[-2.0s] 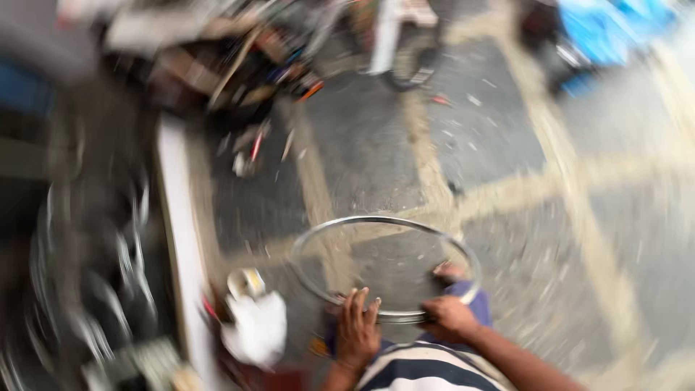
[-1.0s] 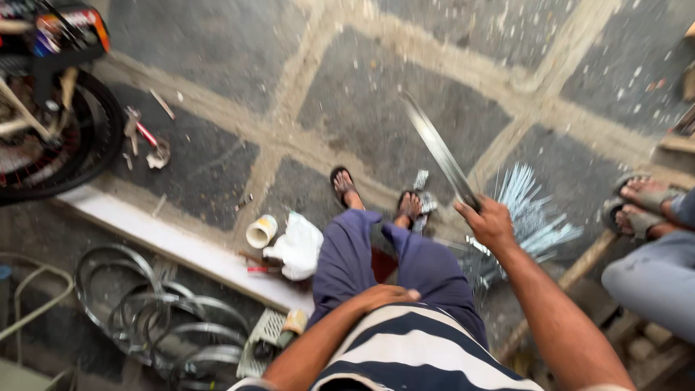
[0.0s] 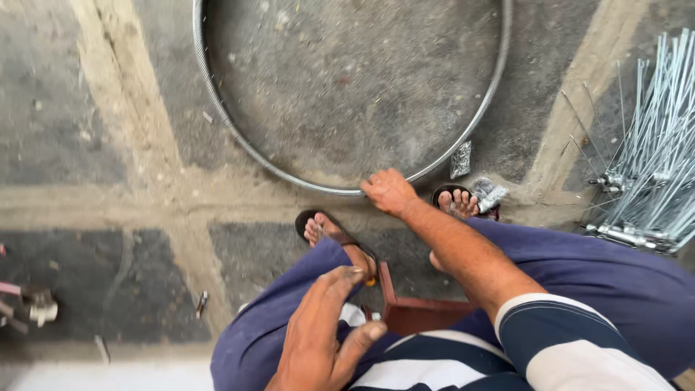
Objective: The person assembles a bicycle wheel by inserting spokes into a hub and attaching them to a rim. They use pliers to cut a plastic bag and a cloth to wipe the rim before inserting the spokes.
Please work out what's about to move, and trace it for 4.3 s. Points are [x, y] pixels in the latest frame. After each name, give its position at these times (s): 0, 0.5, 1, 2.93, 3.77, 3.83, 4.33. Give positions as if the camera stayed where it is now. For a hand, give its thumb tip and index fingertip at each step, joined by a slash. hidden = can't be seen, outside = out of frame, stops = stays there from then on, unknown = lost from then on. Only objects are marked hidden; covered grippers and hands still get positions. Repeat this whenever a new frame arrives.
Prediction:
clear packet of spoke nipples: [460, 159] [453, 151] [452, 199] hidden [435, 358] [437, 363] outside
orange-handled scissors: [381, 227] [381, 227] [381, 227] [381, 227] [253, 244] [193, 249] [481, 172]
left hand: [380, 324]/[356, 273] [381, 339]/[365, 303] [425, 287]/[403, 249] [346, 273]/[343, 270] [248, 296]/[239, 295] [214, 308]/[206, 308] [483, 376]/[488, 376]
right hand: [369, 194]/[369, 191] [441, 152]/[459, 122] [433, 174]/[451, 140] unknown

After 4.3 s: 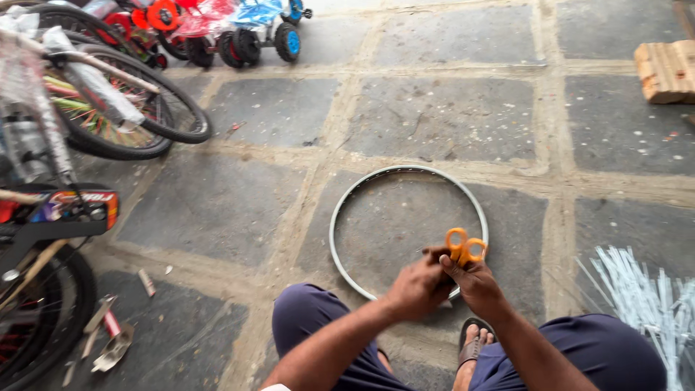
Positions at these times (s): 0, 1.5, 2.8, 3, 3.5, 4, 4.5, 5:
clear packet of spoke nipples: [443, 266] [420, 268] [412, 257] [400, 246] [403, 250] [412, 258] [416, 264] [423, 277]
orange-handled scissors: [463, 250] [436, 260] [424, 252] [414, 244] [437, 267] [440, 273] [441, 278] [443, 281]
left hand: [443, 281]/[444, 274] [426, 263]/[428, 262] [412, 245]/[416, 242] [400, 236]/[403, 233] [407, 240]/[410, 238] [417, 256]/[415, 240] [430, 270]/[415, 246] [433, 281]/[426, 252]
right hand: [448, 259]/[436, 251] [437, 265]/[442, 267] [428, 270]/[425, 246] [442, 269]/[431, 253] [440, 280]/[435, 268] [461, 308]/[462, 280] [468, 311]/[464, 285] [467, 309]/[465, 287]

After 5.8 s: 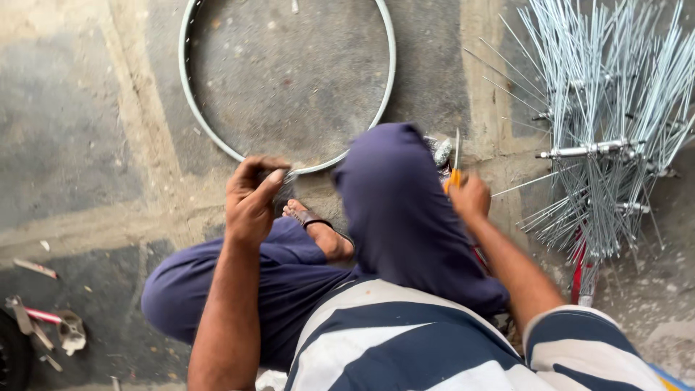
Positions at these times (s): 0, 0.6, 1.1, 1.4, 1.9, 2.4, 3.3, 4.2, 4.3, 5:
clear packet of spoke nipples: [286, 177] [267, 175] [293, 136] [438, 90] [450, 118] [445, 117] [459, 111] [378, 96] [306, 99] hidden
orange-handled scissors: [455, 174] [464, 222] [464, 222] [464, 222] [464, 222] [464, 222] [464, 222] [464, 222] [464, 222] hidden
left hand: [278, 174]/[277, 164] [259, 174]/[252, 166] [297, 135]/[290, 124] [455, 91]/[447, 69] [248, 177]/[246, 168] [278, 186]/[276, 184] [283, 191]/[281, 190] [365, 101]/[361, 88] [287, 116]/[286, 109] [232, 289]/[226, 291]
right hand: [453, 179]/[463, 180] [434, 153]/[441, 145] [444, 163]/[447, 151] [465, 112]/[472, 58] [439, 122]/[442, 113] [446, 127]/[455, 110] [466, 116]/[464, 105] [426, 118]/[416, 87] [446, 109]/[443, 89] [468, 153]/[468, 147]

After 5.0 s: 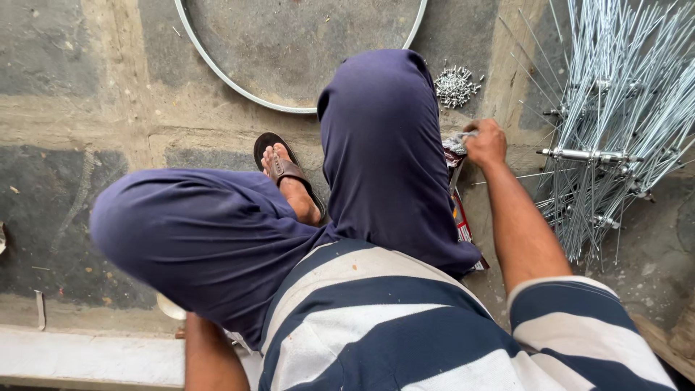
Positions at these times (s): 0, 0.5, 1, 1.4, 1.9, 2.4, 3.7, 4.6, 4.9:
clear packet of small dark washers: [462, 140] [470, 91] [285, 91] [261, 104] [248, 76] [272, 79] [285, 97] [288, 102] [258, 96]
handful of small dark washers: hidden hidden hidden hidden hidden hidden hidden [318, 107] [386, 90]
left hand: [189, 222]/[182, 223] [213, 122]/[216, 80] [268, 89]/[280, 76] [242, 82]/[252, 69] [257, 79]/[261, 69] [281, 91]/[274, 67] [276, 117]/[275, 82] [269, 130]/[265, 96] [246, 121]/[242, 94]
right hand: [466, 137]/[468, 131] [474, 102]/[482, 76] [304, 99]/[311, 98] [279, 95]/[277, 85] [254, 92]/[250, 71] [316, 4]/[322, 15] [321, 54]/[291, 68] [320, 59]/[301, 76] [417, 21]/[391, 83]

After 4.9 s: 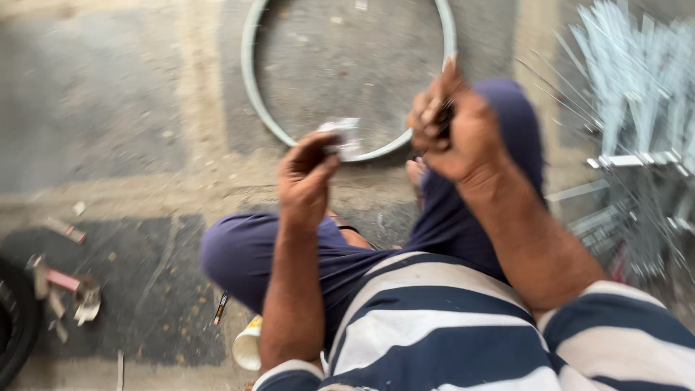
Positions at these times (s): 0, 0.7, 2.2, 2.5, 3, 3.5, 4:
clear packet of small dark washers: [342, 138] [419, 140] [396, 147] [392, 142] [386, 145] [385, 138] [149, 199]
handful of small dark washers: [444, 117] [415, 166] [409, 166] [408, 163] [404, 166] [408, 163] [582, 114]
left hand: [333, 159]/[330, 138] [401, 170]/[417, 143] [389, 158]/[376, 121] [388, 158]/[380, 143] [374, 153]/[376, 150] [366, 158]/[365, 139] [197, 172]/[187, 162]
right hand: [463, 63]/[449, 111] [429, 112]/[405, 129] [409, 132]/[394, 142] [409, 129]/[395, 143] [419, 120]/[383, 145] [435, 115]/[394, 144] [596, 76]/[571, 110]

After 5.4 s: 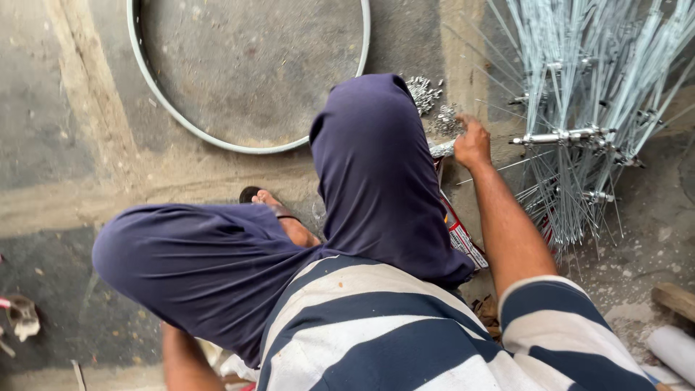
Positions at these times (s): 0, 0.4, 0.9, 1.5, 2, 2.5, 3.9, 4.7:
wheel hub with spokes: [559, 137] [559, 137] [557, 129] outside outside outside [248, 37] [244, 46]
left hand: [145, 249]/[141, 243] [72, 164]/[72, 160] [198, 156]/[185, 142] [345, 177]/[366, 140] [66, 138]/[202, 41] outside/[157, 32] [255, 70]/[237, 68] [266, 109]/[262, 98]
right hand: [458, 132]/[457, 113] [539, 163]/[556, 156] [536, 153]/[586, 141] outside unknown

